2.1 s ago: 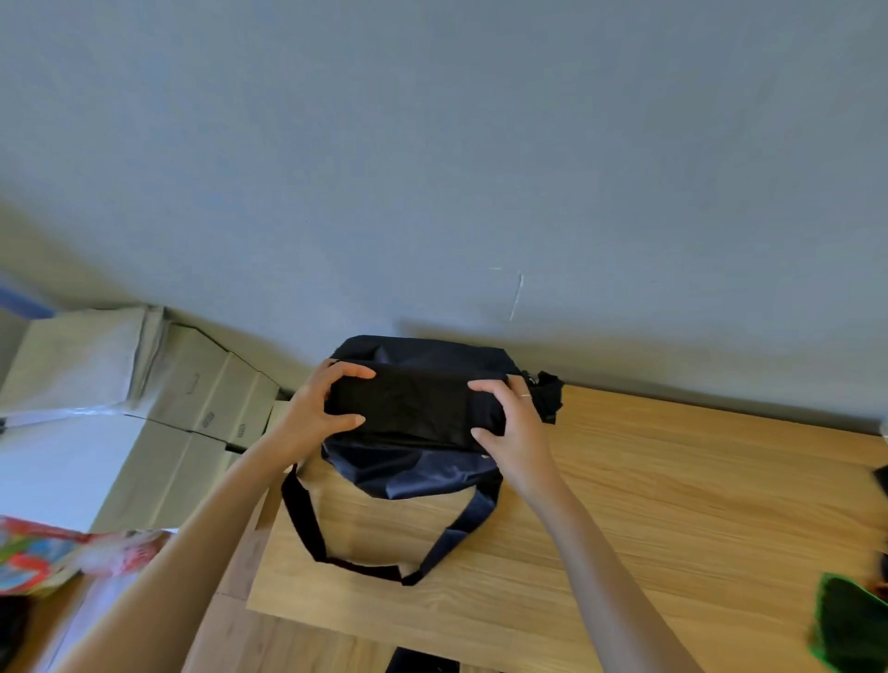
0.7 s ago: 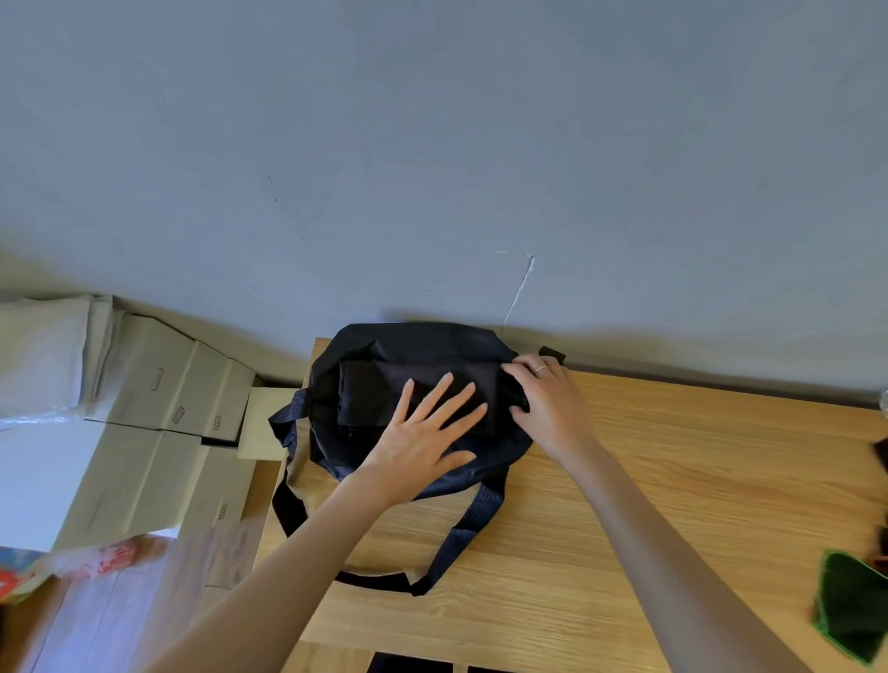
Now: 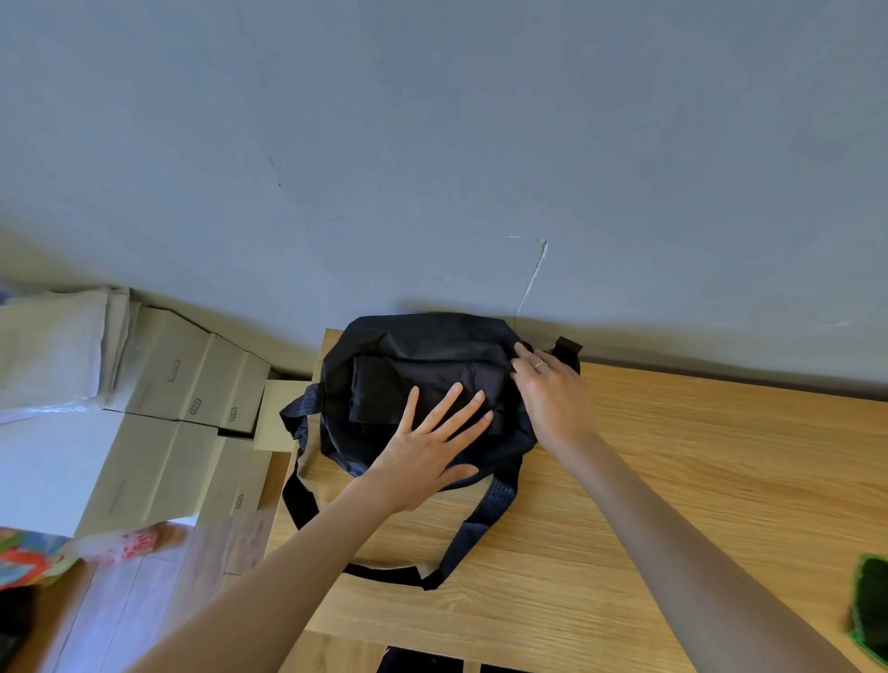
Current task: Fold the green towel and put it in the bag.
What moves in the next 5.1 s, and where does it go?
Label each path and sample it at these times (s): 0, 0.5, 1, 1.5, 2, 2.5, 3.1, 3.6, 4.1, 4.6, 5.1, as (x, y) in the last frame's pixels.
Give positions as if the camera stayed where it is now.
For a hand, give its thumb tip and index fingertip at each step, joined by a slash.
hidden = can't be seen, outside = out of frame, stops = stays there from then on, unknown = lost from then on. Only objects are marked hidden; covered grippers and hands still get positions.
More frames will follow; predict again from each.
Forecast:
black cloth: (427, 394) (424, 397) (427, 390) (403, 386) (410, 391) (415, 386) (407, 408) (399, 412) (400, 421) (408, 403) hidden
black shoulder bag: (427, 398) (428, 401) (431, 391) (433, 390) (435, 391) (442, 388) (438, 398) (436, 398) (432, 400) (439, 400) (427, 405)
left hand: (473, 463)/(482, 412) (458, 440)/(455, 394) (445, 422)/(435, 385) (389, 434)/(381, 382) (393, 435)/(388, 387) (357, 426)/(360, 370) (350, 432)/(371, 391) (355, 438)/(365, 395) (357, 435)/(363, 430) (373, 429)/(385, 399) (452, 451)/(454, 411)
right hand: (520, 389)/(519, 371) (515, 376)/(516, 358) (519, 365)/(514, 346) (459, 388)/(419, 329) (436, 354)/(422, 312) (427, 429)/(398, 389) (410, 420)/(385, 373) (411, 428)/(378, 375) (413, 444)/(378, 388) (432, 437)/(417, 404) (486, 459)/(502, 458)

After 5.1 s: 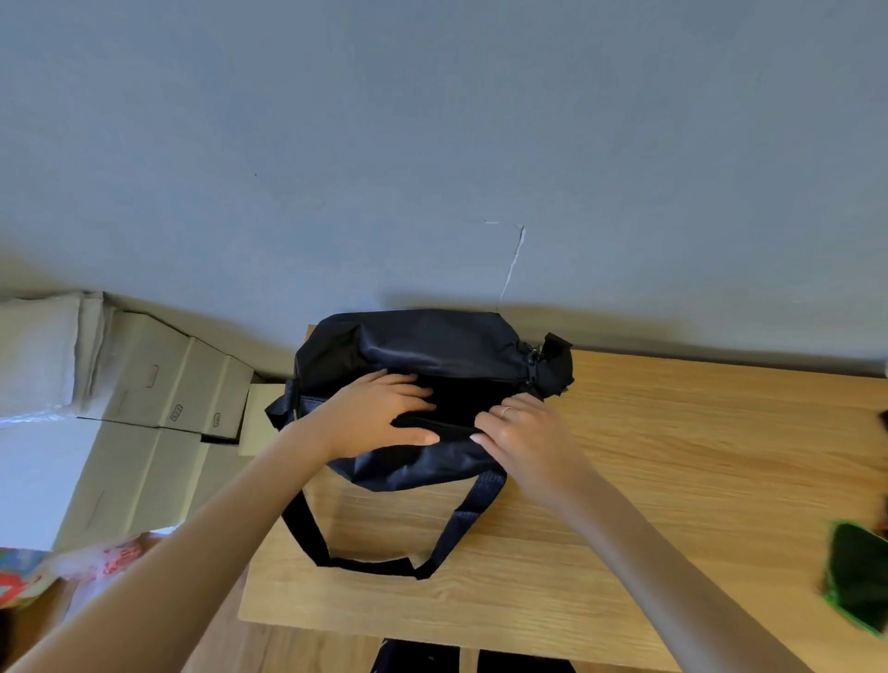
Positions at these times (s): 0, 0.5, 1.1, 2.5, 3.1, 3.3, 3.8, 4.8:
black cloth: hidden outside outside (877, 393) (840, 413) (853, 402) (867, 425) (871, 454)
black shoulder bag: (413, 397) (414, 396) (430, 405) stops
left hand: (438, 436)/(439, 400) (482, 399)/(495, 369) (825, 466)/(847, 459) outside outside outside outside outside
right hand: (473, 444)/(488, 442) (564, 434)/(564, 382) outside outside outside outside outside outside

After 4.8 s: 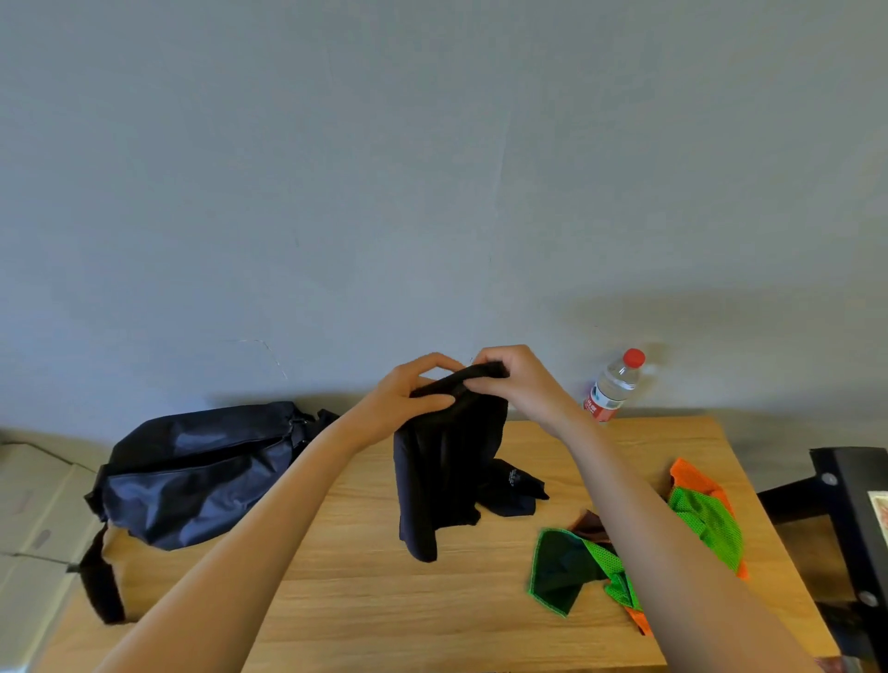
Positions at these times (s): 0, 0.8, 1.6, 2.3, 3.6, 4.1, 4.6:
black cloth: (450, 451) (465, 406) (446, 343) (435, 404) (441, 534) stops
left hand: (453, 395)/(466, 375) (347, 372)/(350, 367) (248, 217)/(257, 214) (218, 369)/(225, 380) (316, 578)/(318, 572) (345, 459)/(333, 449) (347, 448)/(342, 447)
right hand: (464, 379)/(464, 384) (571, 325)/(576, 323) (636, 209)/(637, 194) (624, 359)/(623, 359) (544, 564)/(544, 564) (530, 449)/(537, 440) (522, 445)/(527, 444)

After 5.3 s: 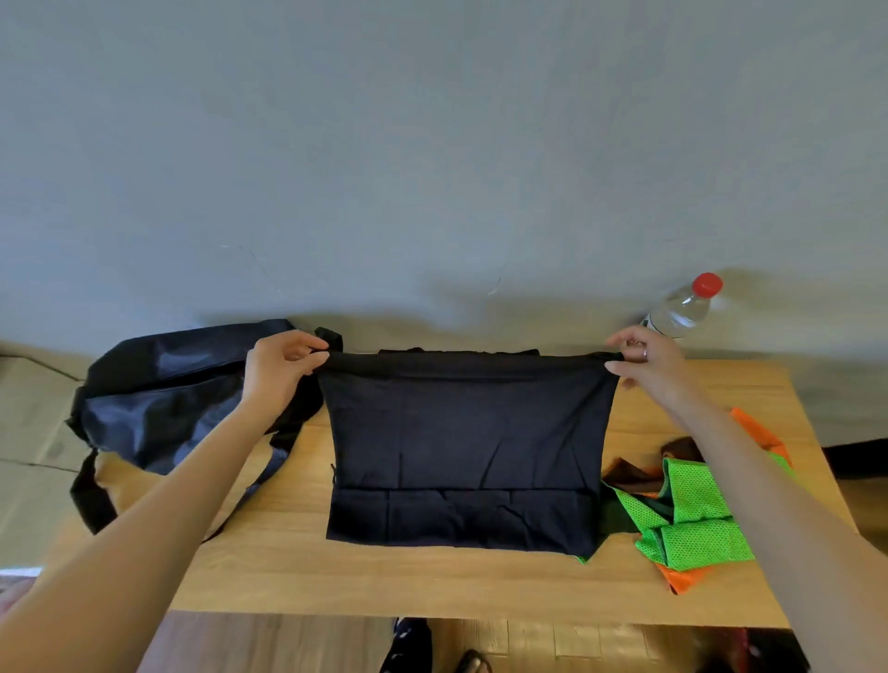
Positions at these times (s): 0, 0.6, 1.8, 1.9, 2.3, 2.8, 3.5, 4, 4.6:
black cloth: (469, 447) (483, 339) (470, 576) (469, 565) (463, 523) (458, 498) (454, 492) (454, 466) (453, 435)
left hand: (324, 354)/(326, 347) (258, 263)/(262, 256) (276, 592)/(277, 600) (283, 578)/(285, 583) (304, 505)/(306, 502) (321, 456)/(324, 455) (364, 470)/(354, 436) (407, 494)/(403, 428) (425, 457)/(426, 411)
right hand: (609, 365)/(605, 346) (706, 265)/(708, 261) (664, 567)/(658, 568) (652, 553)/(647, 552) (604, 464)/(602, 470) (560, 420)/(560, 423) (522, 439)/(523, 409) (484, 478)/(484, 423) (482, 450)/(491, 406)

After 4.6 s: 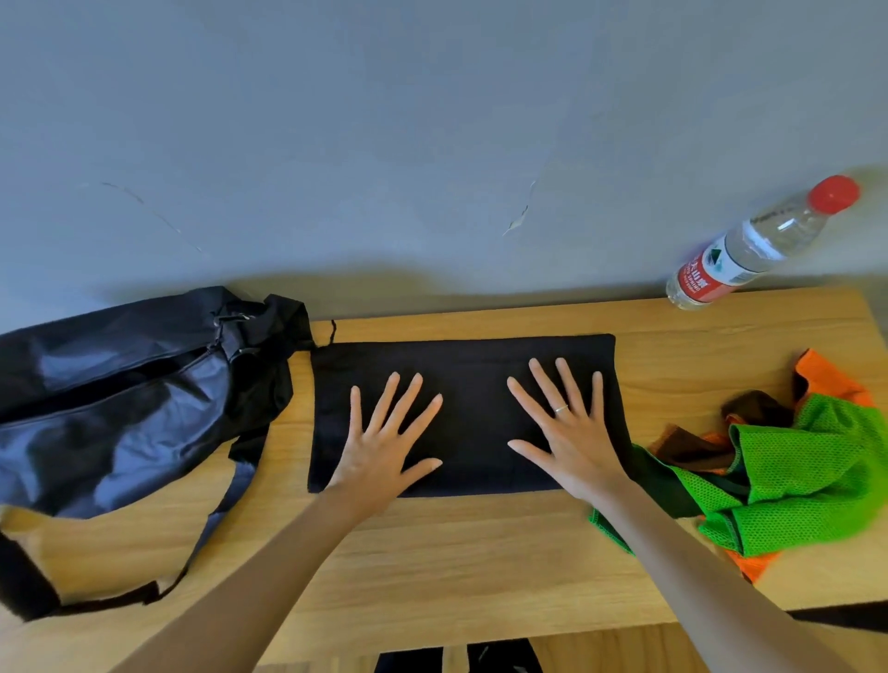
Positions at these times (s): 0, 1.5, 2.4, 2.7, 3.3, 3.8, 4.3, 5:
black cloth: (466, 415) (483, 416) (421, 430) (385, 433) (374, 433) (402, 423) (495, 434) (495, 434)
left hand: (438, 454)/(431, 393) (622, 468)/(623, 460) (472, 483)/(474, 486) (354, 504)/(356, 505) (308, 510)/(301, 483) (380, 464)/(374, 408) (477, 471)/(469, 415) (438, 380)/(428, 363)
right hand: (510, 438)/(514, 378) (605, 352)/(614, 352) (477, 329)/(470, 312) (355, 349)/(351, 330) (321, 393)/(311, 364) (407, 444)/(403, 387) (509, 447)/(502, 391) (543, 369)/(547, 359)

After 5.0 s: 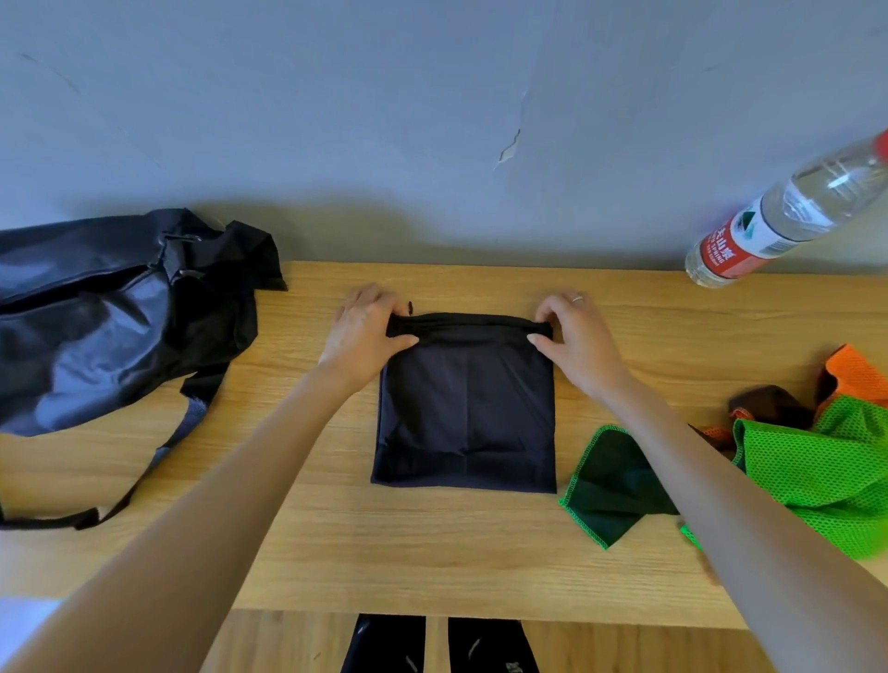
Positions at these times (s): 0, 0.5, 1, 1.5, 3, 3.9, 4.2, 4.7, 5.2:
black cloth: (468, 401) (471, 390) (468, 429) (466, 436) (435, 416) outside outside (30, 300) outside
left hand: (411, 335)/(403, 316) (401, 343)/(408, 315) (393, 454)/(405, 436) (388, 430)/(386, 429) (356, 452)/(360, 389) outside outside outside (47, 322)/(49, 250)
right hand: (529, 335)/(535, 324) (551, 347)/(543, 319) (545, 460)/(539, 448) (548, 446)/(555, 440) (539, 422)/(514, 369) outside (47, 275)/(11, 225) (97, 298)/(79, 256) (158, 281)/(129, 220)

